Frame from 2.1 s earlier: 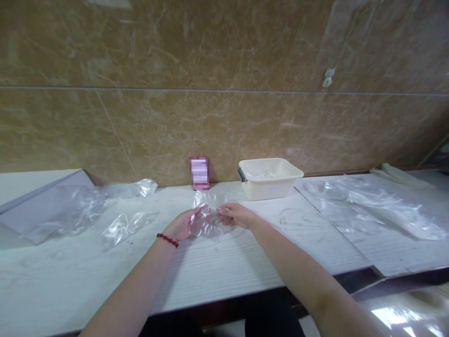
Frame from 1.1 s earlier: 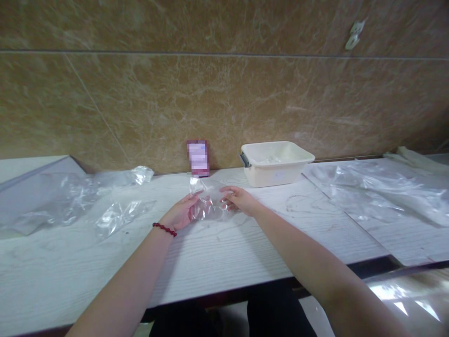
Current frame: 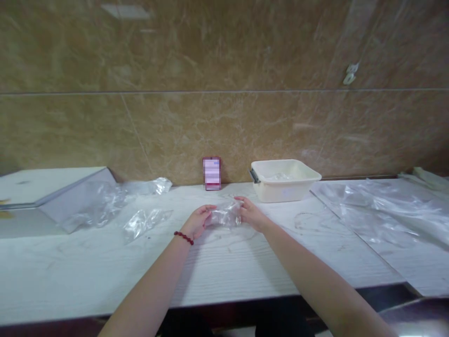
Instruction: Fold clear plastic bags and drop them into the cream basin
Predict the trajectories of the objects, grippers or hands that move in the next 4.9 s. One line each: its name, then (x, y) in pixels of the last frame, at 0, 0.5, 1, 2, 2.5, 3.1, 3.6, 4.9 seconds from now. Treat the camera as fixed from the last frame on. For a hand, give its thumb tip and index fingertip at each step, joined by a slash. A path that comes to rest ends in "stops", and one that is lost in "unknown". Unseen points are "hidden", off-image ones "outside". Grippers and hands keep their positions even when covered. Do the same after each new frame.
clear plastic bag: (225, 214) (222, 214) (224, 214) (229, 220) (227, 220) (228, 226) (253, 198) (267, 174)
left hand: (213, 212)/(215, 208) (209, 209)/(213, 205) (214, 210)/(215, 205) (222, 218)/(219, 209) (220, 219)/(219, 206) (226, 231)/(229, 213) (224, 225)/(224, 203) (222, 227)/(226, 209)
right hand: (235, 208)/(234, 199) (230, 219)/(233, 199) (231, 217)/(235, 197) (241, 212)/(235, 213) (238, 222)/(238, 216) (231, 229)/(230, 222) (256, 198)/(258, 195) (272, 179)/(268, 172)

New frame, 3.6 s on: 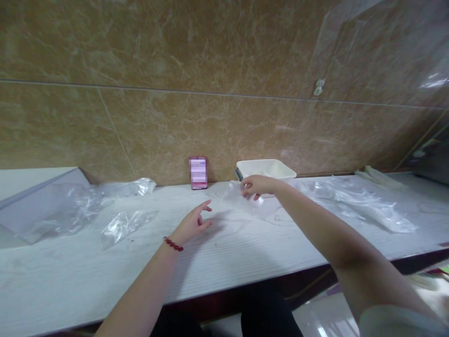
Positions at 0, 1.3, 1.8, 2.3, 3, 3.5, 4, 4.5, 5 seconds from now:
clear plastic bag: (239, 196) (251, 174) (253, 174) (255, 174) (255, 174) (255, 174) hidden hidden hidden
clear plastic bag: (125, 226) (125, 226) (125, 226) (125, 226) (125, 226) (125, 226) (125, 226) (128, 211) (172, 238)
left hand: (212, 222)/(211, 201) (209, 225)/(213, 207) (208, 225)/(213, 213) (209, 224)/(212, 214) (208, 223)/(211, 214) (203, 219)/(207, 212) (137, 210)/(134, 203) (138, 202)/(136, 203) (185, 201)/(181, 203)
right hand: (241, 196)/(243, 193) (256, 178)/(252, 172) unknown

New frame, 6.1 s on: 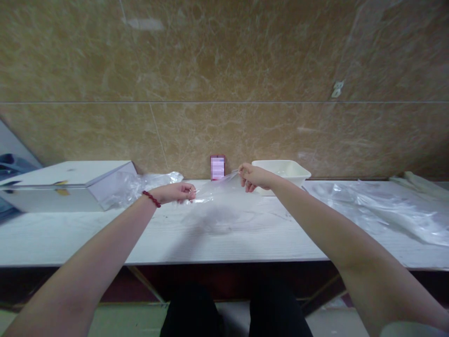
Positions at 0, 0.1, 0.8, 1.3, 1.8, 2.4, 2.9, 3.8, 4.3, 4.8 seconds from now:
clear plastic bag: (221, 203) (221, 204) (221, 203) (223, 195) (219, 176) (217, 184) (222, 211) stops
left hand: (196, 197)/(192, 199) (196, 197)/(193, 200) (216, 180)/(213, 180) (209, 176)/(207, 174) (209, 162)/(207, 161) (204, 187)/(206, 189) (207, 233)/(211, 233) (232, 231)/(230, 216) (218, 209)/(220, 202) (209, 200)/(209, 193)
right hand: (237, 173)/(239, 174) (238, 173)/(240, 174) (235, 184)/(236, 183) (231, 169)/(231, 170) (231, 158)/(232, 159) (231, 185)/(229, 184) (236, 226)/(231, 229) (224, 206)/(220, 198) (230, 195)/(229, 190) (225, 230)/(225, 215)

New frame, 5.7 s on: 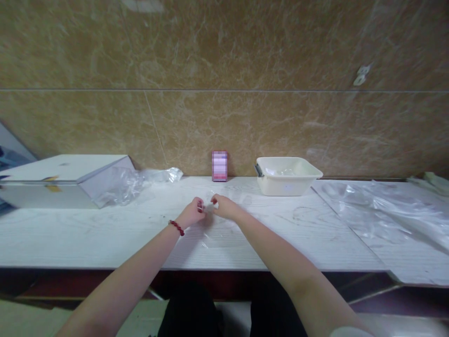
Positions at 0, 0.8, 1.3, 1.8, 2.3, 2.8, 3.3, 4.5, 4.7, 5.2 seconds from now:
clear plastic bag: (221, 213) (224, 218) (225, 219) (225, 219) (225, 219) (225, 219) (235, 214) stops
left hand: (206, 213)/(204, 204) (207, 219)/(210, 211) (209, 222)/(211, 212) (208, 223)/(210, 209) (207, 225)/(209, 211) (209, 218)/(212, 207) (233, 210)/(234, 207) (231, 202)/(231, 199) stops
right hand: (214, 211)/(210, 203) (227, 216)/(222, 218) (216, 215)/(212, 211) (222, 211)/(220, 207) (219, 217)/(217, 209) (262, 200)/(263, 201) (252, 197)/(252, 198) (245, 200)/(240, 197) (246, 205)/(242, 202) (243, 210)/(240, 203)

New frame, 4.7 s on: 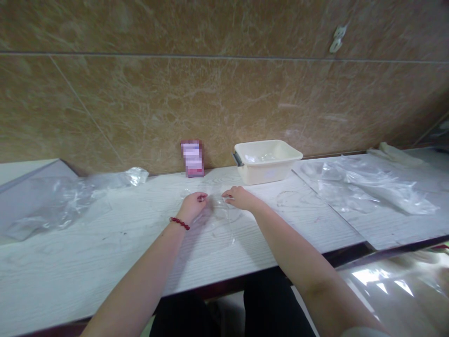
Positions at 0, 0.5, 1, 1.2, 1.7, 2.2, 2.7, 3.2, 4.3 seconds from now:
clear plastic bag: (215, 212) (214, 213) (210, 215) (210, 215) (210, 215) (204, 220) (212, 227) (207, 214) (205, 205)
left hand: (207, 200)/(208, 197) (207, 201)/(207, 196) (212, 212)/(215, 205) (207, 207)/(209, 201) (191, 198)/(194, 192) (177, 241)/(186, 223) (189, 242)/(201, 235) (194, 215)/(195, 210) (182, 198)/(180, 188)
right hand: (227, 200)/(222, 197) (224, 207)/(220, 199) (225, 210)/(220, 198) (225, 210)/(220, 198) (224, 203)/(220, 198) (229, 240)/(225, 240) (240, 259)/(225, 226) (219, 207)/(221, 208) (223, 187)/(225, 183)

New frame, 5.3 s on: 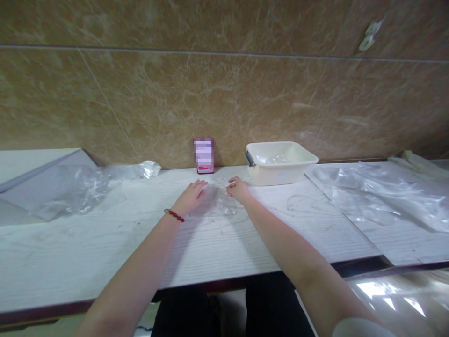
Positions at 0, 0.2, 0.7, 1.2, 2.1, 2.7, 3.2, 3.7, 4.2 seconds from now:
left hand: (206, 192)/(208, 185) (219, 207)/(219, 194) (219, 210)/(219, 195) (214, 208)/(212, 193) (219, 215)/(216, 196) (209, 187)/(216, 185) (206, 191)/(213, 189) (205, 198)/(210, 191) (203, 195)/(207, 188)
right hand: (227, 188)/(229, 183) (228, 189)/(229, 184) (222, 188)/(221, 182) (218, 207)/(220, 192) (233, 218)/(232, 218) (240, 170)/(227, 181) (225, 198)/(221, 195) (227, 191)/(224, 193) (227, 193)/(224, 191)

